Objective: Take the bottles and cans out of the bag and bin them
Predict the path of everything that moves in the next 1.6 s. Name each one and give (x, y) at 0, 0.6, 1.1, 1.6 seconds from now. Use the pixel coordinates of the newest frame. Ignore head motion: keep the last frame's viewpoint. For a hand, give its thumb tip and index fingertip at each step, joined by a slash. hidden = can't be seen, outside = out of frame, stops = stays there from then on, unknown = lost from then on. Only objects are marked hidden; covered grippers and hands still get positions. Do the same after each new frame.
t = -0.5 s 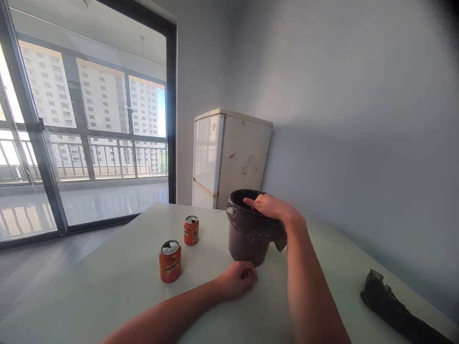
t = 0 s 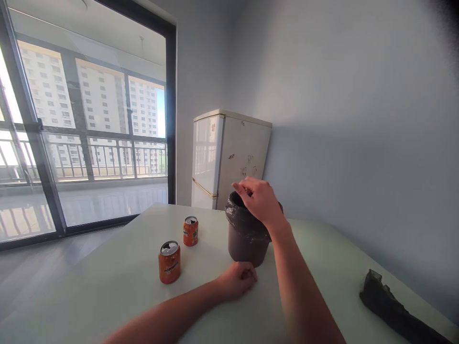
orange soda can: (169, 263) (169, 263) (168, 262) (211, 189)
right hand: (234, 185)/(239, 197) (160, 261)/(159, 233) (161, 264)/(162, 243) (211, 198)/(214, 177)

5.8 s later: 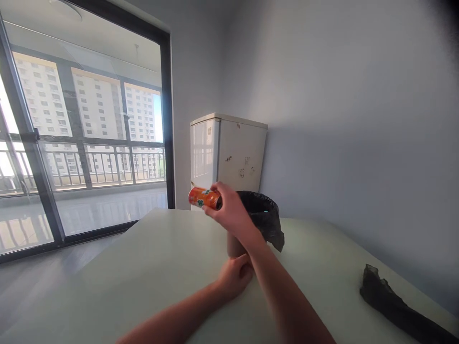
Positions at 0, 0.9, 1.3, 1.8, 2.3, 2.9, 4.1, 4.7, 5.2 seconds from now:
brown plastic waste bin: (245, 233) (245, 233) (245, 233) (245, 240) (241, 244) (235, 247) (227, 249) stops
black bin liner with rubbish: (261, 216) (252, 219) (253, 219) (246, 220) (238, 222) (230, 221) (227, 220) (237, 207) (230, 208)
left hand: (252, 272)/(254, 274) (235, 197)/(231, 203) (233, 200)/(230, 213) (222, 196)/(218, 203) (212, 177)/(208, 185) (206, 172)/(207, 177) (209, 175)/(200, 178) (199, 169)/(191, 175) (193, 182)/(195, 194)
right hand: (207, 208)/(211, 195) (255, 199)/(260, 201) (276, 196)/(277, 203) (266, 200)/(269, 210) (263, 204)/(262, 209) (254, 205)/(251, 213) (243, 218)/(240, 215) (276, 178)/(278, 183) unknown

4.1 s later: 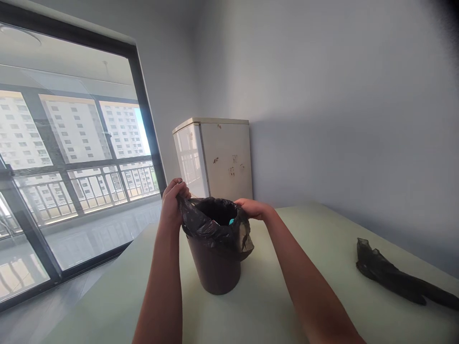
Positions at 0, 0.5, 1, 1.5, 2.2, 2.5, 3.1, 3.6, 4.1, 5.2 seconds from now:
black bin liner with rubbish: (215, 225) (222, 210) (218, 212) (218, 211) (215, 215) (215, 217) (215, 218) (215, 218) (215, 218) (213, 215)
left hand: (188, 184)/(180, 189) (177, 180)/(171, 187) (176, 193)/(181, 204) unknown
right hand: (233, 218)/(230, 216) (256, 174)/(260, 178) unknown

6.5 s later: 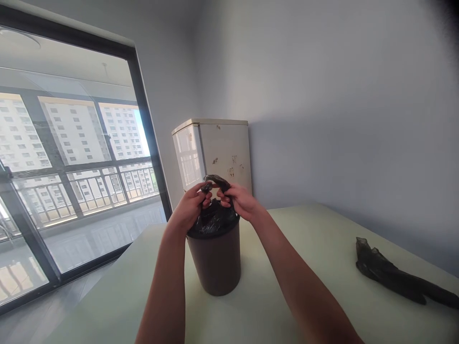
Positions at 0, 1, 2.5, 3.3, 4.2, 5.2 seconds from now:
left hand: (210, 193)/(212, 190) (218, 194)/(219, 191) (219, 196)/(214, 210) (207, 195)/(207, 197) (217, 205)/(222, 201) (198, 183)/(201, 183)
right hand: (223, 194)/(216, 187) (213, 200)/(211, 186) (222, 200)/(220, 206) (220, 196)/(223, 203) (214, 193)/(213, 198) (213, 199)/(214, 202)

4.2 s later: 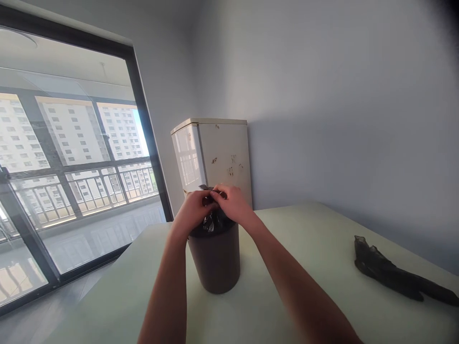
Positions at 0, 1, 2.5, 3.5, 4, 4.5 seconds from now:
black bin liner with rubbish: (214, 221) (211, 214) hidden (298, 222) (302, 225) (307, 229)
left hand: (217, 204)/(221, 201) (198, 183)/(201, 182) (204, 187)/(206, 197) (211, 194)/(208, 201) (210, 196)/(208, 201) (211, 198)/(209, 202)
right hand: (213, 193)/(212, 198) (212, 199)/(213, 202) (292, 157)/(286, 155) (302, 195)/(305, 195) unknown

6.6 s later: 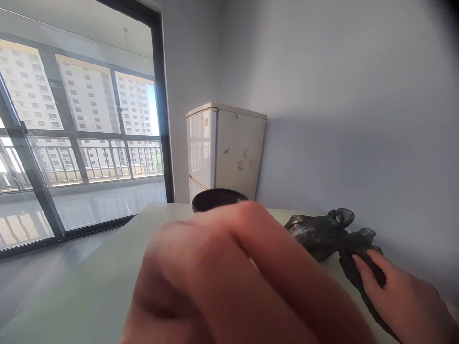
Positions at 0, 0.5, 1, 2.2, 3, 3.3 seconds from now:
empty black trash bag: hidden (293, 209) (308, 134) (344, 158) (293, 191) (280, 191)

